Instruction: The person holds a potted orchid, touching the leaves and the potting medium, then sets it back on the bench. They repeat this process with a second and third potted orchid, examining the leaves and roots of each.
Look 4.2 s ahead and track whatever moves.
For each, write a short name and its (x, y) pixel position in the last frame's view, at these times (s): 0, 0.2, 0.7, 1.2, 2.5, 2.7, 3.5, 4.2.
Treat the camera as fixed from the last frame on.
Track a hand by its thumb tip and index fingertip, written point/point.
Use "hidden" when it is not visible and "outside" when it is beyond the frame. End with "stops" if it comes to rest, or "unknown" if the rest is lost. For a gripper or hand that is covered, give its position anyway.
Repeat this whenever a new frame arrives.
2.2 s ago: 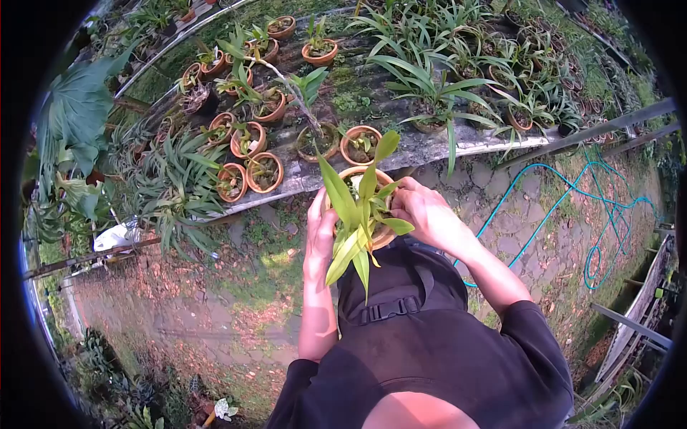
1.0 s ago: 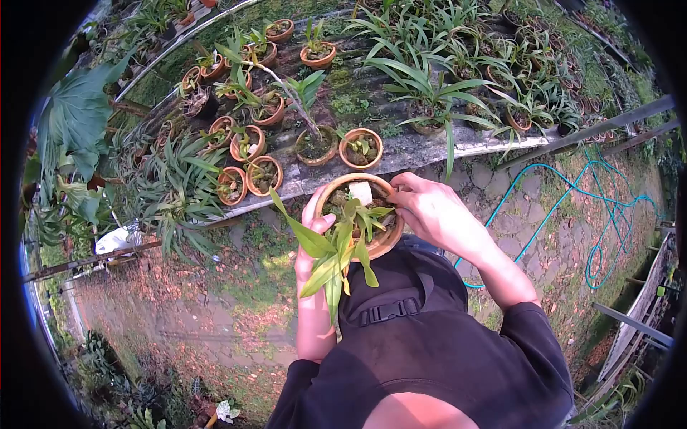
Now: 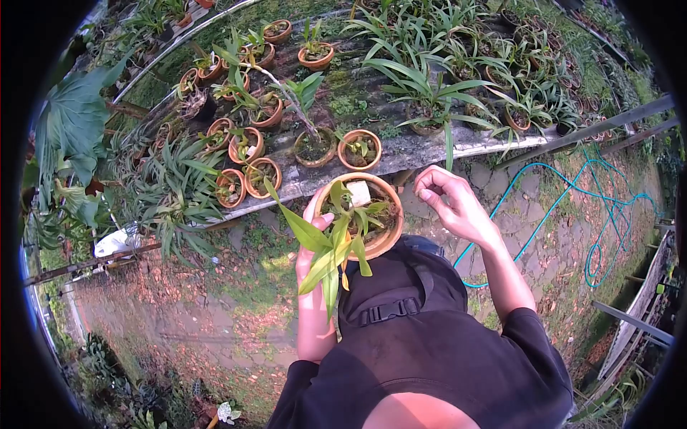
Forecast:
orchid in terracotta pot with white tag: (357, 217) (358, 217) (363, 216) (364, 217) (357, 211) (354, 207) (354, 201) (356, 198)
left hand: (324, 219)/(328, 190) (323, 219)/(327, 191) (325, 219)/(323, 194) (324, 217)/(332, 202) (321, 212)/(323, 207) (308, 219)/(312, 206) (326, 203)/(331, 184) (329, 214)/(323, 194)
right hand: (424, 196)/(425, 194) (439, 205)/(443, 196) (400, 219)/(394, 204) (397, 216)/(398, 208) (419, 195)/(423, 191) (439, 199)/(446, 195) (364, 224)/(373, 206) (373, 216)/(374, 205)

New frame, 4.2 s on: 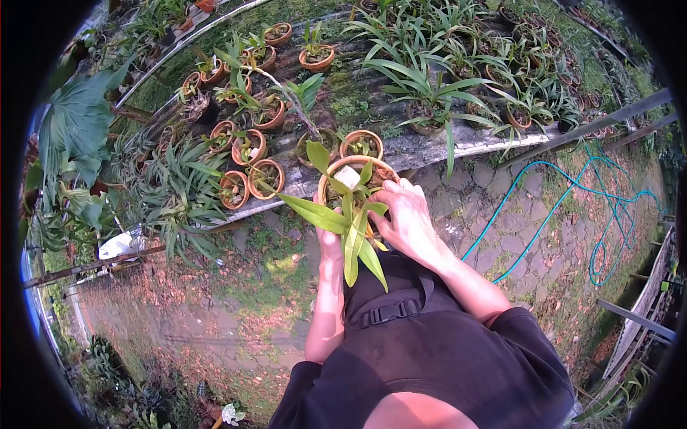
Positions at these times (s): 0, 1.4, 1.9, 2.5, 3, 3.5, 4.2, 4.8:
orchid in terracotta pot with white tag: (357, 197) (353, 195) (354, 194) (356, 193) (344, 197) (367, 221) (345, 205) (346, 204)
right hand: (374, 214)/(375, 202) (367, 218)/(372, 214) (382, 220)/(382, 205) (370, 217)/(374, 208) (424, 202)/(431, 194) (388, 188)/(376, 171) (374, 205)/(382, 171) (375, 212)/(374, 182)

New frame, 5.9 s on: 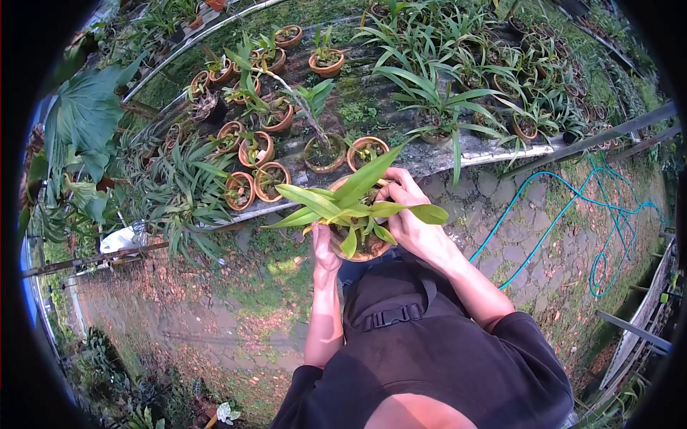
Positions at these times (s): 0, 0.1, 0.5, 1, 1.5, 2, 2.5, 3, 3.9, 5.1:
orchid in terracotta pot with white tag: (361, 216) (360, 216) (352, 223) (360, 232) (359, 235) (352, 234) (363, 237) (365, 236) (362, 232) (363, 215)
left hand: (316, 221)/(326, 201) (315, 222)/(322, 202) (307, 233)/(323, 210) (325, 236)/(333, 208) (320, 230)/(333, 211) (305, 232)/(322, 216) (332, 225)/(347, 204) (334, 219)/(352, 203) (324, 228)/(336, 213) (329, 204)/(338, 189)
right hand: (386, 209)/(385, 198) (388, 207)/(388, 198) (429, 223)/(428, 211) (379, 231)/(374, 212) (378, 231)/(374, 214) (420, 225)/(417, 208) (384, 231)/(375, 210) (381, 226)/(365, 206) (434, 206)/(425, 188) (391, 207)/(385, 201)

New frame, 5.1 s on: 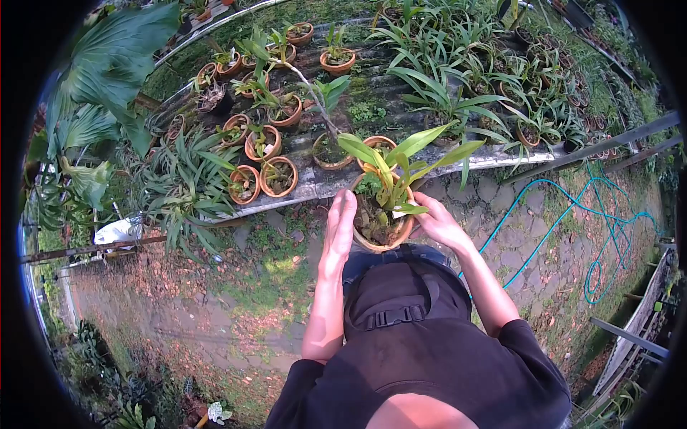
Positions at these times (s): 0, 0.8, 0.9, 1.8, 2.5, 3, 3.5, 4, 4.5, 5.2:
orchid in terracotta pot with white tag: (380, 209) (318, 190) (314, 190) (303, 174) (306, 172) (309, 167) (332, 161) (325, 160) (314, 161) (330, 176)
left hand: (350, 195)/(354, 183) (290, 171)/(317, 167) (285, 169)/(313, 166) (292, 177)/(298, 173) (292, 174)/(303, 168) (284, 167)/(300, 163) (315, 167)/(314, 164) (313, 167)/(311, 161) (298, 165)/(305, 160) (307, 171)/(319, 163)
right hand: (408, 202)/(400, 197) (359, 201)/(357, 199) (357, 201)/(354, 201) (303, 178)/(309, 173) (309, 173)/(313, 169) (363, 185)/(366, 177) (322, 169)/(327, 165) (317, 168)/(320, 159) (313, 172)/(316, 166) (366, 182)/(376, 168)

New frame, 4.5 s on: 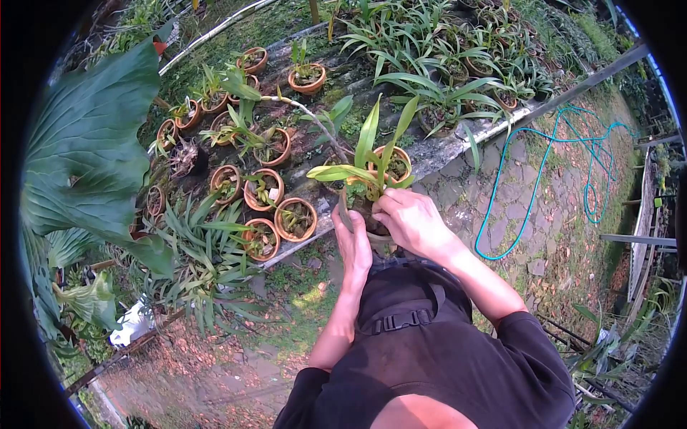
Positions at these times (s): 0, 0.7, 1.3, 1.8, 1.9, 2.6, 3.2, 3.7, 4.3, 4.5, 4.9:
orchid in terracotta pot with white tag: (374, 204) (388, 212) (402, 199) (416, 135) (417, 125) (367, 108) (322, 135) stops
left hand: (352, 212)/(342, 199) (359, 213)/(358, 198) (379, 202)/(371, 185) (383, 158)/(374, 153) (366, 174)/(363, 170) (355, 231)/(356, 232) (365, 268)/(361, 268) (362, 267)/(363, 268) (317, 212)/(333, 217) (291, 167)/(298, 169) (272, 161)/(283, 162)
right hand: (382, 217)/(385, 210) (427, 207)/(423, 188) (423, 195)/(412, 183) (437, 129)/(425, 125) (435, 117)/(426, 115) (382, 101)/(378, 106) (334, 130)/(331, 129) (334, 129)/(331, 129) (359, 122)/(361, 130) (376, 123)/(377, 133) (407, 145)/(405, 151)

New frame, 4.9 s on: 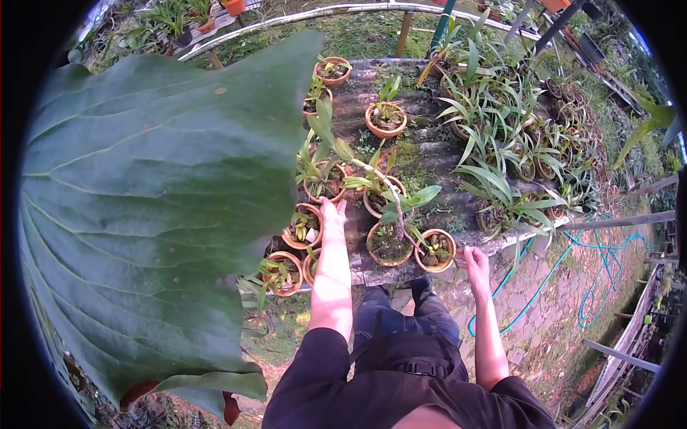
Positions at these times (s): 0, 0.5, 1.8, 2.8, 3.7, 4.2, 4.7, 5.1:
long-leaved bulbous orchid in terracotta pot: (324, 181) (325, 181) (350, 311) (440, 356) (436, 361) (448, 363) (448, 359) (445, 358)
left hand: (319, 193)/(328, 196) (320, 196)/(327, 197) (335, 332)/(342, 327) (427, 374)/(413, 350) (424, 379)/(399, 357) (439, 379)/(407, 357) (440, 376)/(410, 352) (432, 375)/(409, 352)
right hand: (465, 247)/(459, 250) (475, 258)/(469, 260) (368, 309)/(367, 270) (466, 389)/(471, 381) (481, 364)/(481, 357) (476, 348)/(473, 341) (483, 346)/(483, 342) (498, 343)/(497, 341)

